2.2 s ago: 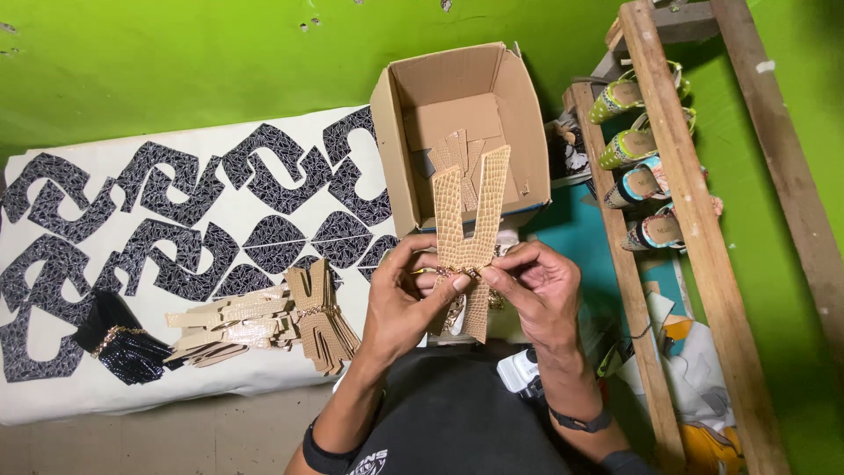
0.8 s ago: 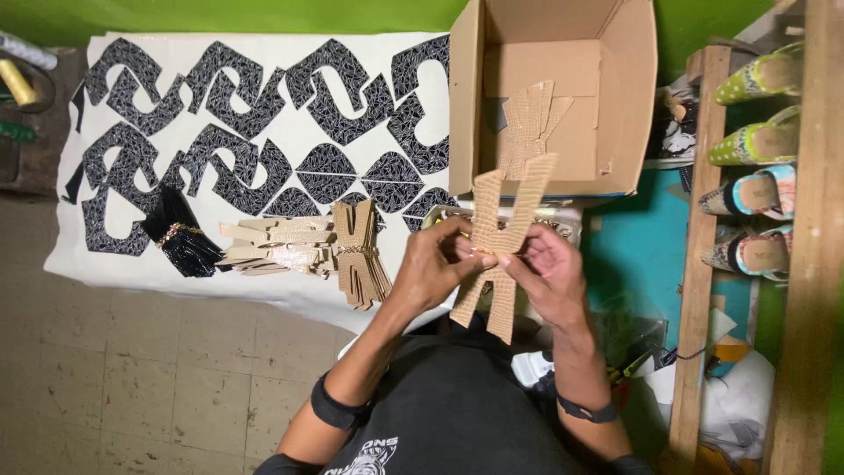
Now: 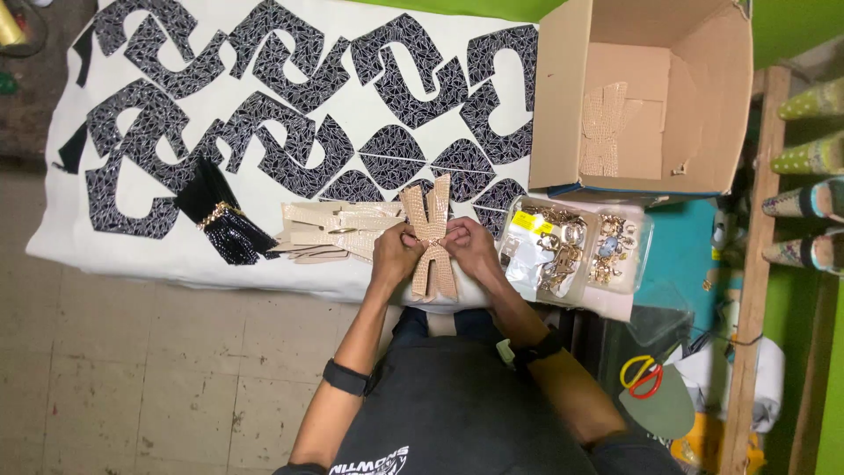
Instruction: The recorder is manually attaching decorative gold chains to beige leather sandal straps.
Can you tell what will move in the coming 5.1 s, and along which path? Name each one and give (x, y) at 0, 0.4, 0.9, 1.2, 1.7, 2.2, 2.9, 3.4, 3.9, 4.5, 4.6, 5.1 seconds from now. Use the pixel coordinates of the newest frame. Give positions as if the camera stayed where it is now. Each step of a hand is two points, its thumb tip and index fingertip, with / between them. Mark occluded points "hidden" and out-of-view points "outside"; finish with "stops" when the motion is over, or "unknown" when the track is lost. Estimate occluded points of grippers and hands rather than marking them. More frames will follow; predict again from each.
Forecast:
beige leather sandal strap: hidden hidden hidden hidden (649, 128) (609, 140) (756, 175) (612, 262) (689, 273) (782, 258) (779, 251) (762, 242)
left hand: (425, 245)/(416, 236) (421, 246)/(402, 223) (455, 247)/(444, 236) (544, 218)/(533, 209) (620, 177)/(624, 165) (603, 168)/(601, 162) (628, 202)/(607, 178) (534, 250)/(534, 249) (576, 271)/(584, 260) (635, 264)/(637, 244) (634, 258)/(635, 237) (626, 256)/(626, 232)
right hand: (442, 242)/(445, 228) (429, 249)/(440, 232) (483, 263)/(494, 250) (588, 232)/(601, 221) (602, 182)/(591, 176) (561, 179)/(563, 179) (640, 241)/(643, 224) (620, 276)/(619, 267) (631, 279)/(633, 270) (629, 264)/(624, 255) (633, 266)/(627, 253) (637, 264)/(630, 252)

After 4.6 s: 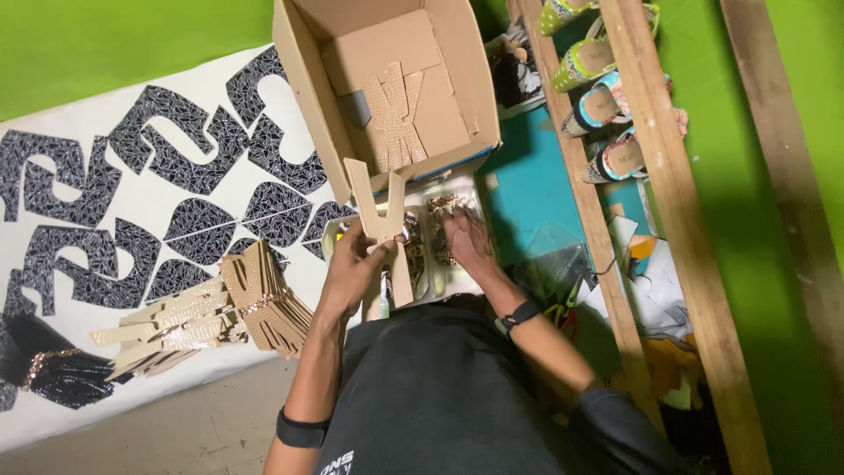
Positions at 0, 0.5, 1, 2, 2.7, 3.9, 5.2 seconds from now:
beige leather sandal strap: (382, 231) (378, 223) (373, 224) (398, 237) (381, 272) (381, 325) (396, 338)
gold decorative chain: hidden hidden (443, 203) (459, 217) (410, 236) (405, 257) (414, 262)
left hand: (390, 244)/(390, 222) (389, 243)/(384, 219) (387, 230)/(380, 192) (402, 230)/(417, 218) (396, 246)/(386, 207) (411, 273)/(394, 229) (398, 262)/(399, 237)
right hand: (456, 229)/(447, 218) (457, 225)/(449, 216) (461, 218)/(454, 200) (466, 219)/(462, 210) (443, 242)/(440, 226) (436, 256)/(456, 220) (435, 262)/(450, 220)

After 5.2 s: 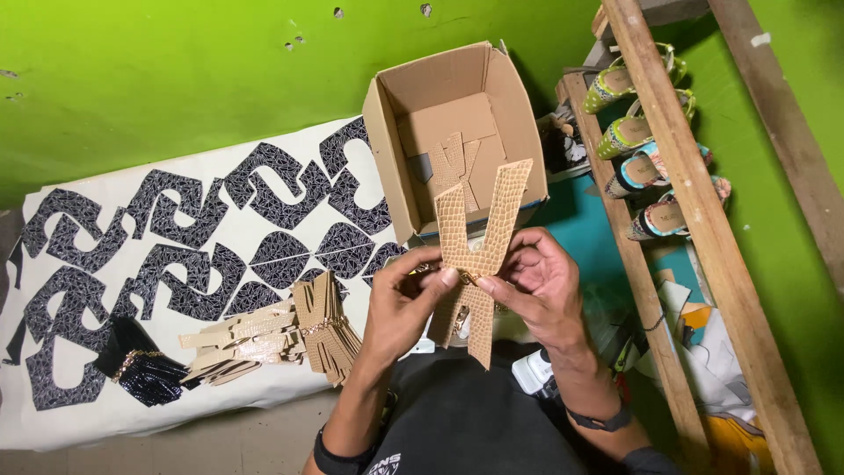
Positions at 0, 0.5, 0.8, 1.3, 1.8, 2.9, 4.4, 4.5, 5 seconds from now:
beige leather sandal strap: (471, 269) (470, 271) (473, 274) (475, 274) (479, 276) (438, 290) (322, 327) stops
gold decorative chain: (467, 277) (468, 279) (468, 280) (468, 280) (469, 282) (436, 293) (330, 327) (333, 328) (320, 336)
left hand: (454, 275)/(456, 257) (449, 272)/(448, 253) (442, 270)/(452, 255) (463, 286)/(455, 258) (469, 291)/(462, 265) (425, 296)/(420, 284) (299, 345)/(290, 325) (296, 342)/(293, 327) (364, 323)/(367, 320)
right hand: (486, 278)/(500, 245) (492, 279)/(499, 245) (493, 280)/(508, 243) (494, 282)/(504, 243) (486, 288)/(495, 239) (447, 298)/(451, 272) (319, 330)/(329, 312) (331, 333)/(340, 317) (453, 326)/(457, 313)

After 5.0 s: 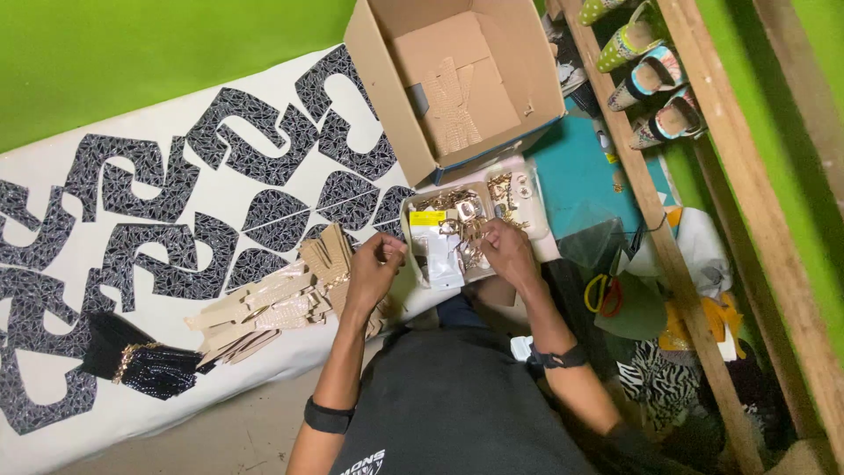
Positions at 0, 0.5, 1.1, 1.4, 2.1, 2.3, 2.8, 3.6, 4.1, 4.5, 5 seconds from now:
beige leather sandal strap: (452, 112) (452, 112) (434, 127) (462, 29) (504, 170) (486, 168) (493, 154) (524, 136) (568, 127) (580, 135) (584, 139)
gold decorative chain: hidden hidden hidden hidden hidden hidden hidden (558, 156) (569, 140) (579, 149) (581, 153)
left hand: (400, 251)/(401, 248) (451, 132)/(449, 133) (442, 133)/(439, 133) (438, 117)/(436, 122) (509, 181)/(503, 173) (493, 178)/(485, 171) (502, 172)/(481, 149) (530, 159)/(509, 134) (575, 154)/(554, 124) (585, 163)/(568, 134) (596, 157)/(573, 140)
right hand: (482, 243)/(483, 231) (484, 114)/(478, 111) (440, 155)/(443, 153) (467, 51)/(466, 46) (537, 194)/(528, 191) (538, 207)/(522, 206) (516, 225)/(520, 234) (574, 159)/(567, 135) (597, 147)/(594, 128) (604, 142)/(608, 124) (602, 147)/(611, 129)

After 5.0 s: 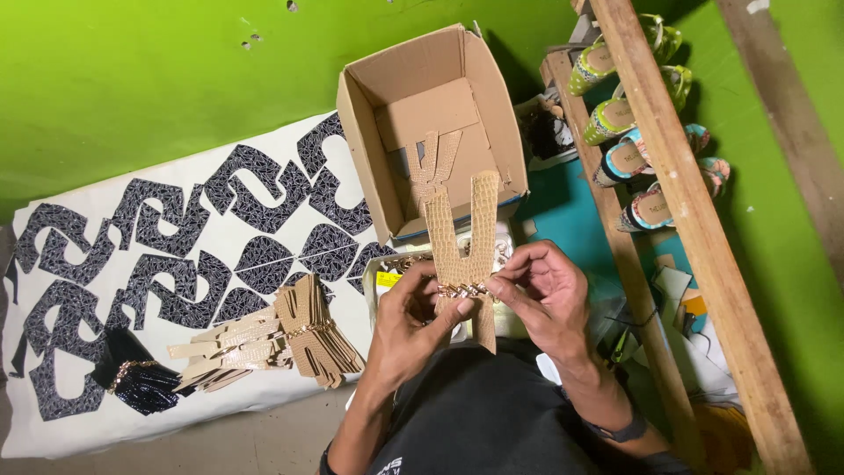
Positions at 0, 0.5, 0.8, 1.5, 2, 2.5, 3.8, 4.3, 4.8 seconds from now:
beige leather sandal strap: (466, 278) (463, 283) (464, 285) (459, 282) (459, 283) (460, 287) (315, 340) (283, 333) (287, 330)
gold decorative chain: (464, 290) (461, 292) (461, 292) (455, 290) (455, 291) (453, 294) (312, 343) (281, 335) (285, 332)
left hand: (469, 303)/(458, 275) (462, 301)/(455, 282) (459, 301)/(454, 289) (456, 301)/(449, 277) (454, 299)/(449, 283) (459, 303)/(450, 292) (292, 359)/(288, 345) (265, 341)/(258, 337) (278, 336)/(261, 325)
right hand: (492, 284)/(507, 265) (491, 289)/(507, 270) (491, 289)/(503, 262) (485, 292)/(495, 272) (483, 289)/(493, 269) (477, 300)/(484, 264) (324, 342)/(320, 317) (286, 336)/(290, 319) (280, 338)/(291, 317)

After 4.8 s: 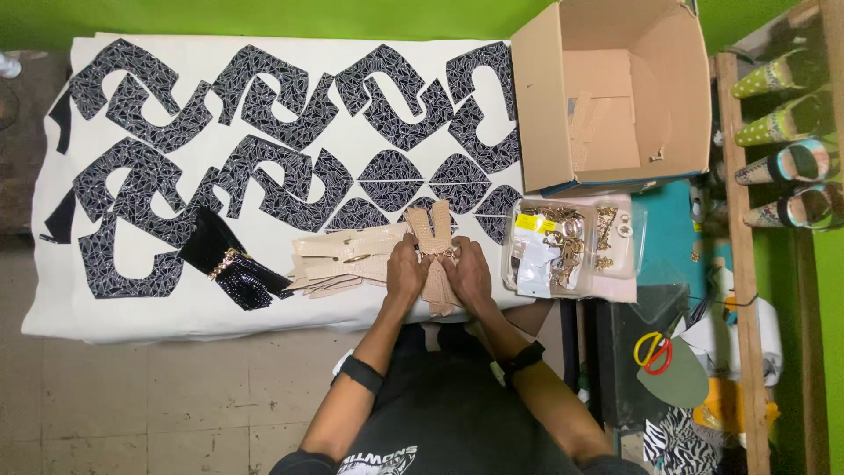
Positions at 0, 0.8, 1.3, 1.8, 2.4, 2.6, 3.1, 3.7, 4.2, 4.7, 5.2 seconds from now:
beige leather sandal strap: (437, 253) (458, 256) stops
beige leather sandal strap: (587, 138) (587, 138) (587, 138) (587, 138) (587, 138) (587, 138) (585, 134) (638, 115) (693, 178) (627, 235) (624, 245)
left hand: (431, 256)/(416, 242) (521, 250)/(528, 241) (622, 157)/(636, 138) (598, 159)/(601, 141) (604, 151)/(594, 144) (616, 149)/(599, 145) (616, 155)/(597, 152) (625, 147)/(609, 151) (713, 206)/(679, 176) (621, 246)/(617, 222) (622, 258)/(614, 235)
right hand: (440, 257)/(455, 239) (567, 261)/(575, 247) (639, 152)/(635, 151) (538, 189)/(529, 185) (546, 194)/(535, 189) (545, 192)/(533, 185) (575, 166)/(567, 151) (641, 133)/(648, 121) (712, 236)/(706, 216) (630, 267)/(622, 250) (623, 263)/(628, 252)

